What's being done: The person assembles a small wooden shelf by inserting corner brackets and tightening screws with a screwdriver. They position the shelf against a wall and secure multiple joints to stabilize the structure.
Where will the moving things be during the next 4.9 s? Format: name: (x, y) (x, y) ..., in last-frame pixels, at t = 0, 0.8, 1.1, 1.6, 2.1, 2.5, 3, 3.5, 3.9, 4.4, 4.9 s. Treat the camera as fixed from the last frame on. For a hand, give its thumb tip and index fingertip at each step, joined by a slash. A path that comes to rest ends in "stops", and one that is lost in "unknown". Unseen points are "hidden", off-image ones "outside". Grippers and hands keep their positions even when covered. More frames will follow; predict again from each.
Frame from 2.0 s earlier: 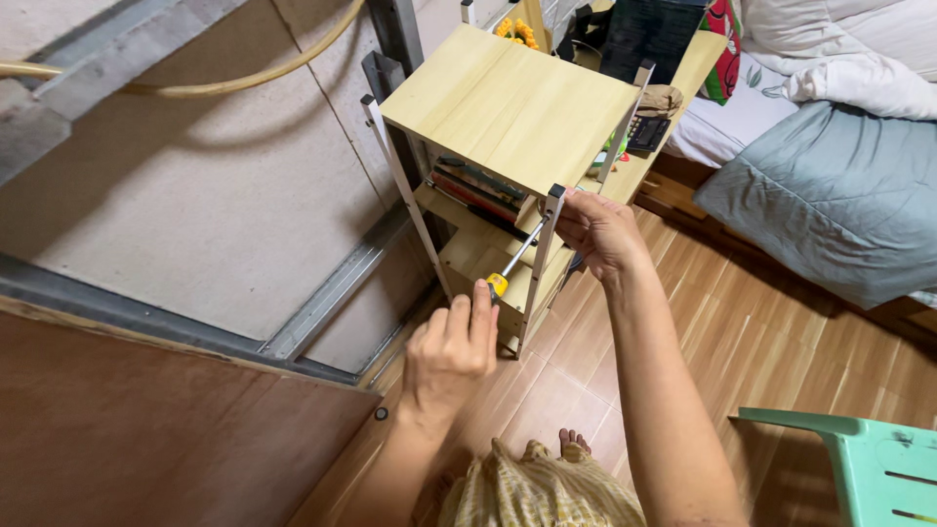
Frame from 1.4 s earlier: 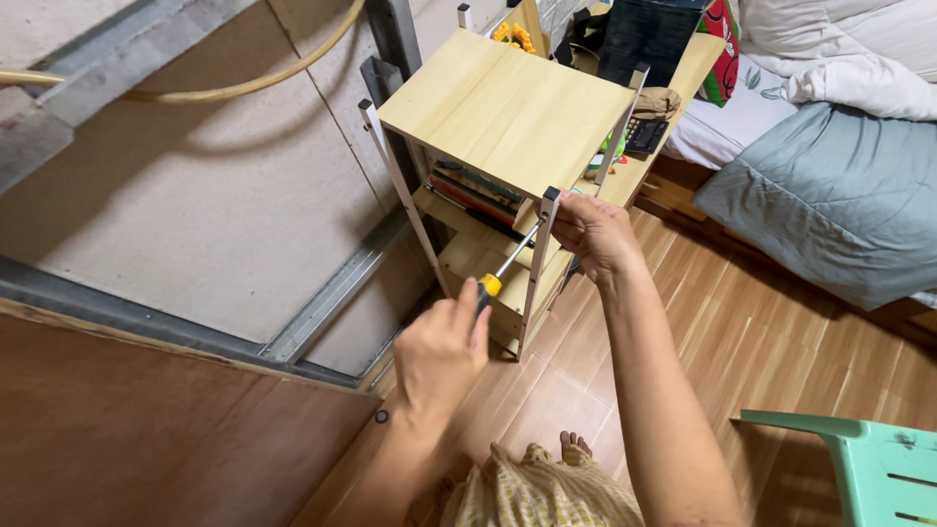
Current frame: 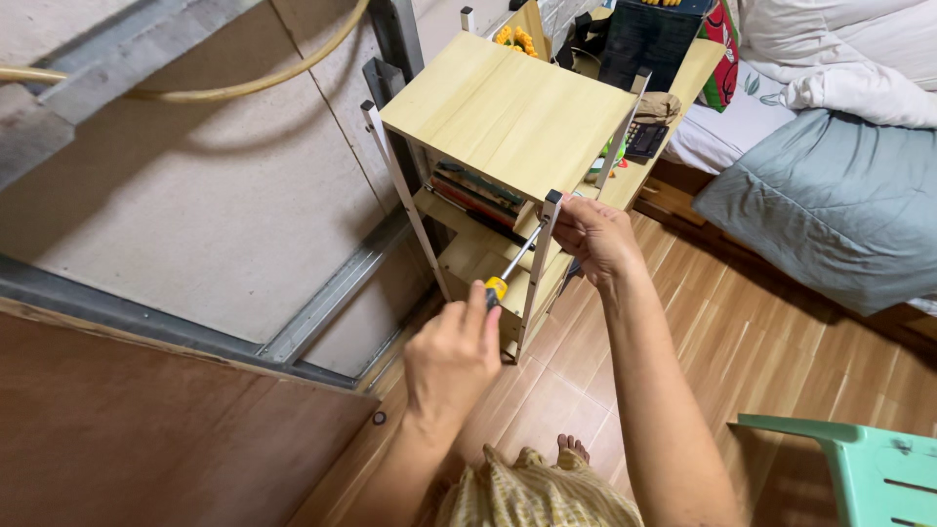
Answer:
left hand: (495, 311)/(478, 288) (488, 305)/(478, 275) (482, 299)/(497, 296) (485, 298)/(487, 287) (492, 301)/(479, 275) (480, 294)/(487, 287) (483, 296)/(494, 293) (502, 307)/(492, 282) (495, 302)/(504, 293) (486, 290)/(496, 281) (500, 301)/(485, 271)

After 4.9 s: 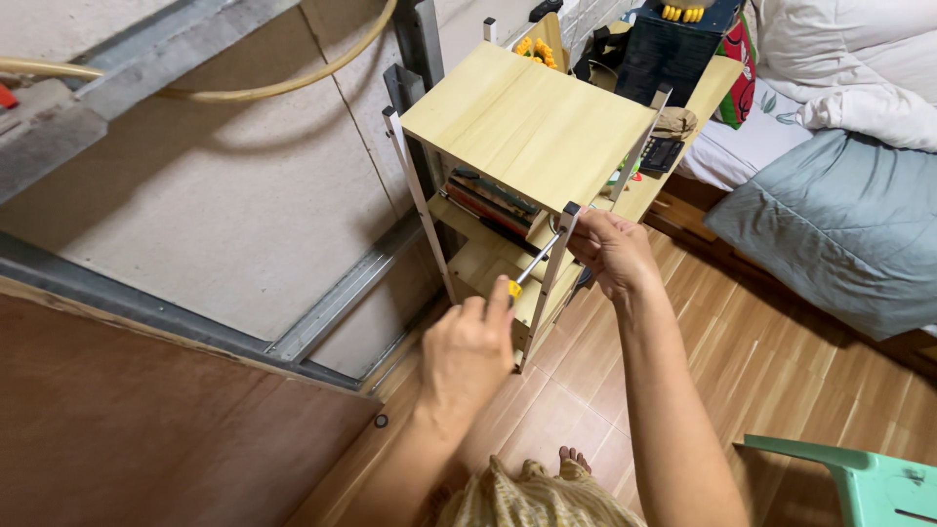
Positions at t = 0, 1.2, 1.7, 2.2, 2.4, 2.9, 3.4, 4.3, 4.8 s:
yellow and black screwdriver: (511, 291) (507, 296) (510, 299) (370, 271) (347, 261) (321, 214) (328, 198) stops
left hand: (511, 312)/(497, 281) (504, 303)/(508, 297) (518, 313)/(517, 301) (376, 290)/(373, 278) (352, 276)/(349, 267) (319, 229)/(325, 221) (323, 212)/(332, 205) stops
right hand: (579, 209)/(569, 215) (580, 210)/(569, 217) (577, 208)/(565, 213) (510, 165)/(510, 150) (422, 160)/(425, 135) (373, 133)/(402, 136) (400, 159)/(395, 117) (413, 150)/(385, 109) (411, 148)/(385, 108)

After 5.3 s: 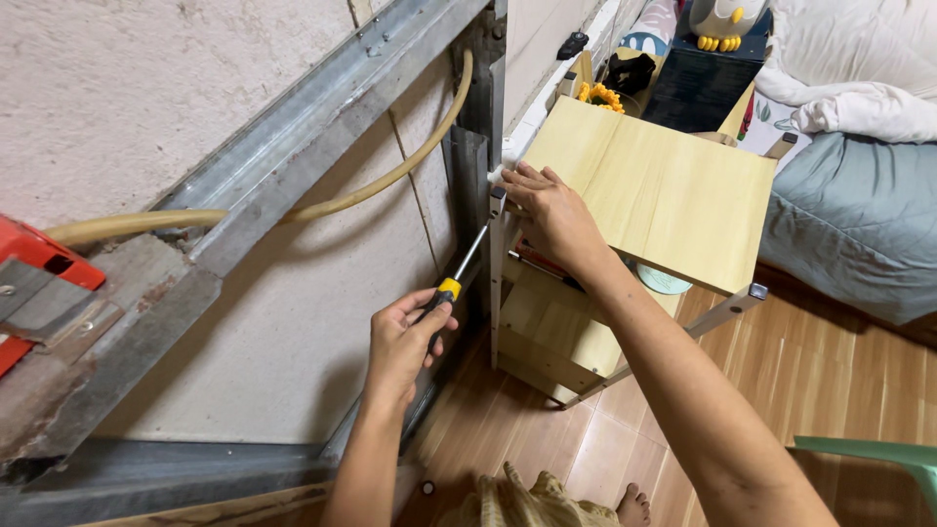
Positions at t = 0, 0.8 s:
left hand: (449, 306)/(447, 296) (439, 291)/(428, 274)

